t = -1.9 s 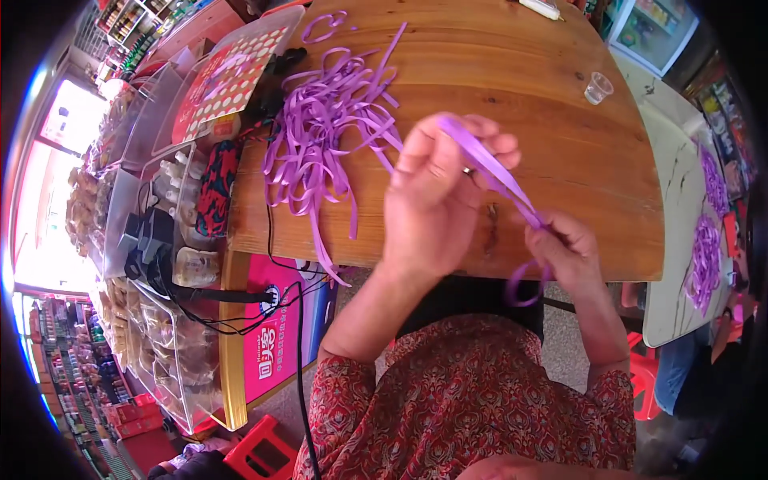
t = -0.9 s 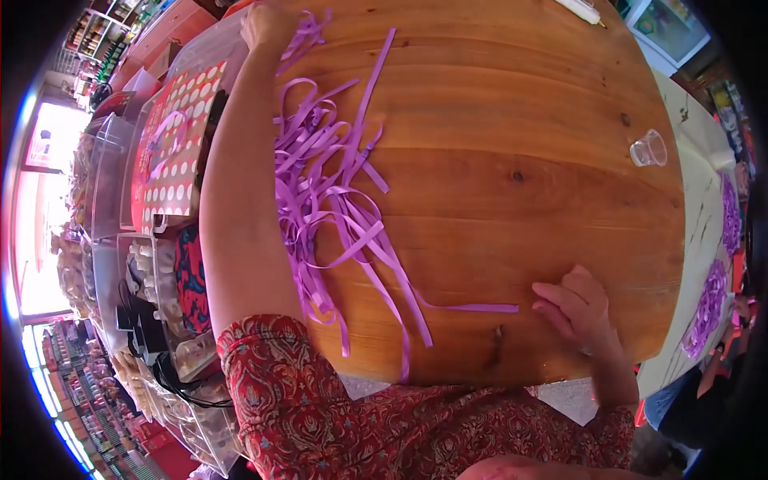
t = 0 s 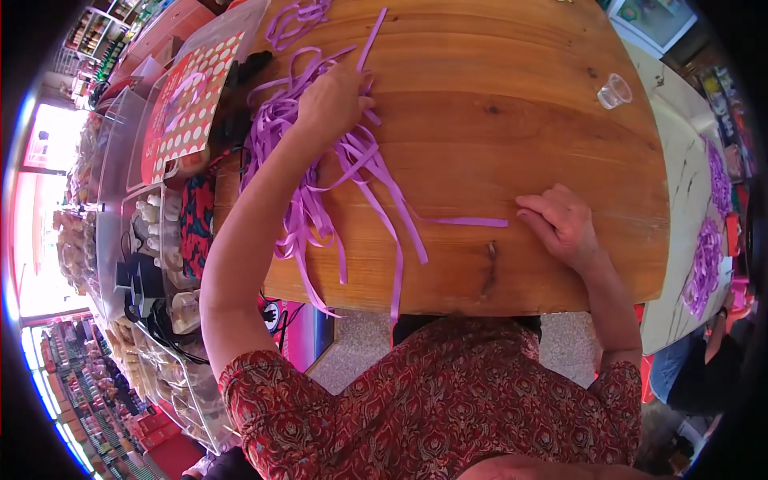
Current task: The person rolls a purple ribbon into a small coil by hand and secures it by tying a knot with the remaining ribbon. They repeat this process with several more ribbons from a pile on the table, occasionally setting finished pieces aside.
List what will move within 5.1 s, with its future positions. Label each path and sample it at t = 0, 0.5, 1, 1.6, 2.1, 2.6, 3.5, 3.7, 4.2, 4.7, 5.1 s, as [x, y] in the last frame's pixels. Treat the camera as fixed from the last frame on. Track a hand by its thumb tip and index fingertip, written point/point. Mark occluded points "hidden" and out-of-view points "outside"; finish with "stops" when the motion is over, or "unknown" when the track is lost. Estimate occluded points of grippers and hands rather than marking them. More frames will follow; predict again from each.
purple satin ribbon: [364, 90] [591, 156] [623, 185] [570, 192] [585, 239] [585, 243] [582, 232] [580, 226] [575, 236] [569, 230] [564, 224]
left hand: [365, 99]/[358, 89] [577, 150]/[578, 147] [605, 189]/[608, 182] [541, 172]/[553, 149] [592, 248]/[592, 247] [592, 244]/[593, 243] [586, 237]/[593, 230] [588, 236]/[594, 232] [592, 255]/[606, 235] [544, 235]/[542, 211] [532, 196]/[530, 186]
right hand: [524, 213]/[524, 202] [625, 180]/[637, 147] [656, 231]/[651, 207] [627, 251]/[626, 236] [619, 277]/[629, 268] [607, 275]/[621, 267] [607, 274]/[614, 263] [606, 275]/[609, 264] [574, 262]/[577, 261] [574, 248]/[583, 252] [584, 233]/[578, 232]

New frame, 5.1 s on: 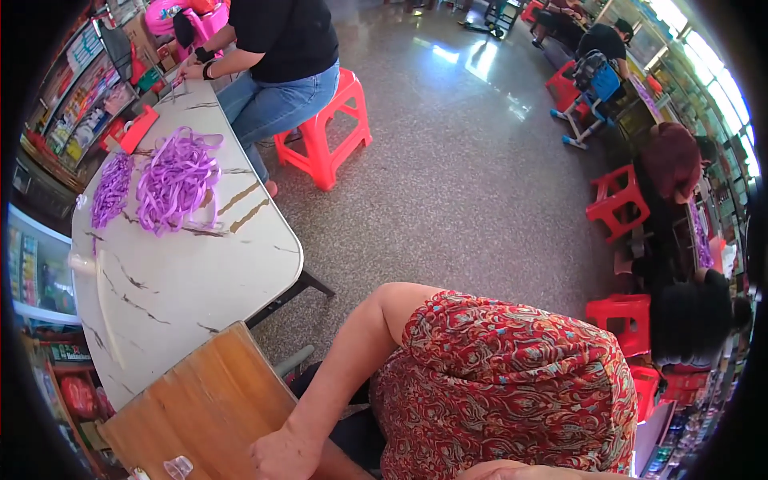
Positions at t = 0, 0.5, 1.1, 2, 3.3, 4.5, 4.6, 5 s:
right hand: outside/[288, 479] outside outside outside outside outside outside outside

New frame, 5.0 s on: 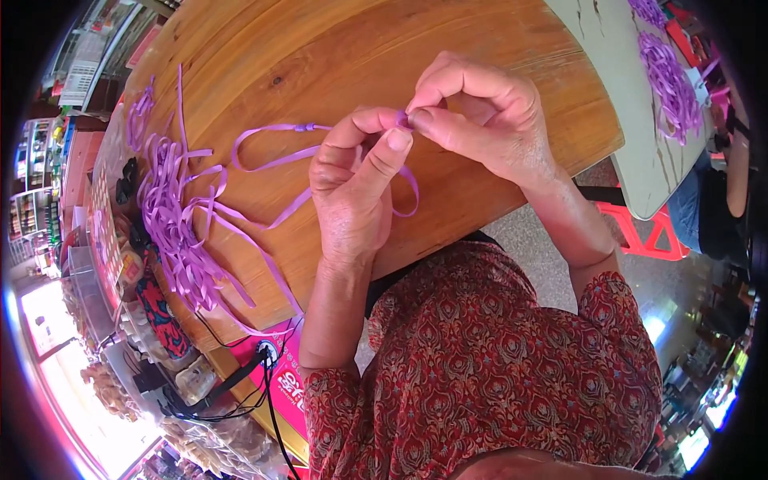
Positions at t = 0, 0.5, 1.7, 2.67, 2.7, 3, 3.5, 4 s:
purple satin ribbon: [384, 127] [396, 130] [349, 148] [420, 132] [427, 135] [419, 109] [392, 108] [359, 129]
left hand: [399, 137]/[396, 116] [402, 131]/[397, 118] [423, 149]/[423, 150] [163, 140]/[165, 104] [204, 114]/[185, 79] [388, 122]/[392, 107] [289, 122]/[275, 95] [454, 127]/[455, 118]
right hand: [423, 120]/[417, 113] [428, 111]/[426, 106] [459, 150]/[455, 118] [495, 112]/[480, 99] [486, 120]/[472, 106] [457, 111]/[458, 92] [508, 103]/[495, 92] [498, 113]/[486, 88]

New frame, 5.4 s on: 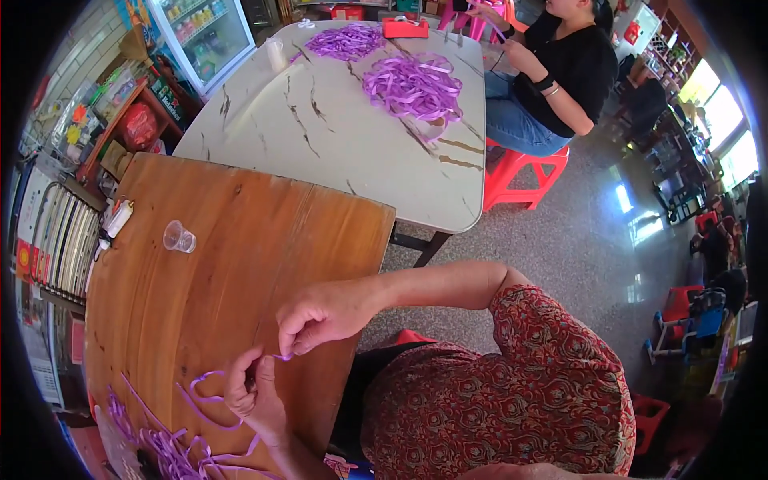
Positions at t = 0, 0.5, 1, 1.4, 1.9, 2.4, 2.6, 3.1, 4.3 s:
purple satin ribbon: [234, 372] [229, 368] [232, 363] [230, 365] [229, 362] [226, 366] [224, 359] [226, 372] [218, 371]
left hand: [264, 357]/[255, 351] [254, 365]/[243, 360] [258, 361]/[252, 358] [251, 359]/[246, 355] [253, 355]/[249, 351] [253, 359]/[250, 354] [259, 354]/[253, 348] [257, 343]/[251, 339] [249, 347]/[244, 342]
right hand: [299, 356]/[292, 357] [289, 346]/[277, 353] [292, 349]/[280, 355] [283, 353]/[269, 357] [279, 341]/[266, 345] [280, 343]/[266, 346] [287, 336]/[271, 340] [279, 336]/[262, 337] [259, 331]/[236, 332]

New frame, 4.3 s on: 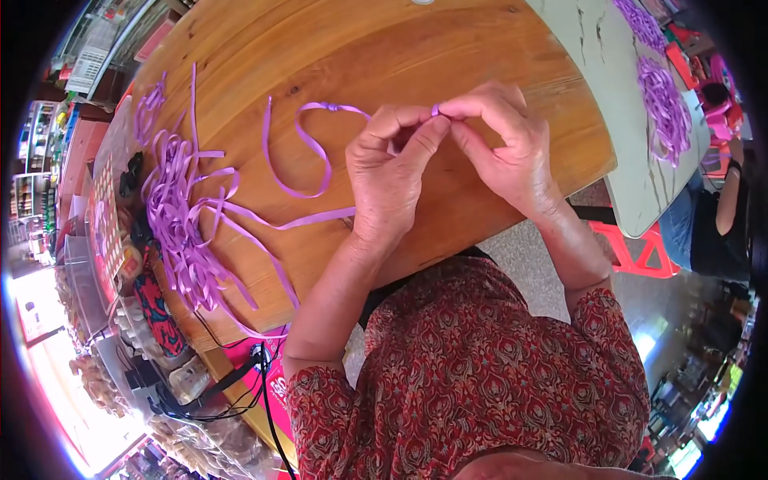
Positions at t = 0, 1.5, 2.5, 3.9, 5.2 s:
purple satin ribbon: [366, 115] [354, 114] [347, 110] [360, 116] [365, 118]
left hand: [439, 124]/[440, 115] [426, 118]/[427, 111] [418, 112]/[414, 103] [417, 118]/[422, 106] [423, 119]/[427, 112]
right hand: [459, 122]/[447, 99] [456, 130]/[428, 105] [441, 106]/[432, 93] [447, 102]/[437, 105] [448, 120]/[441, 102]

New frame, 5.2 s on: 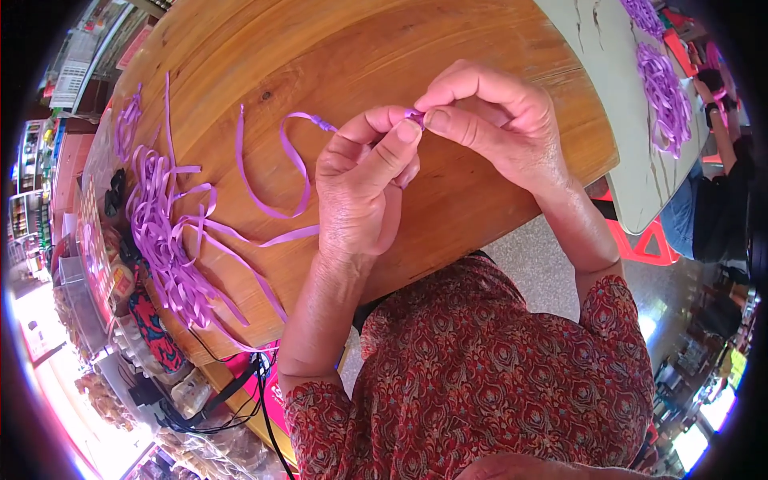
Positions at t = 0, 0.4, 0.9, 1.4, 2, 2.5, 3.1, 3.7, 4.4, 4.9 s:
right hand: [434, 124]/[425, 105] [432, 123]/[425, 113] [437, 115]/[430, 110] [449, 124]/[447, 114] [450, 112]/[443, 89] [444, 116]/[435, 102] [439, 127]/[436, 112] [444, 119]/[441, 106] [442, 120]/[436, 106] [444, 112]/[436, 113]

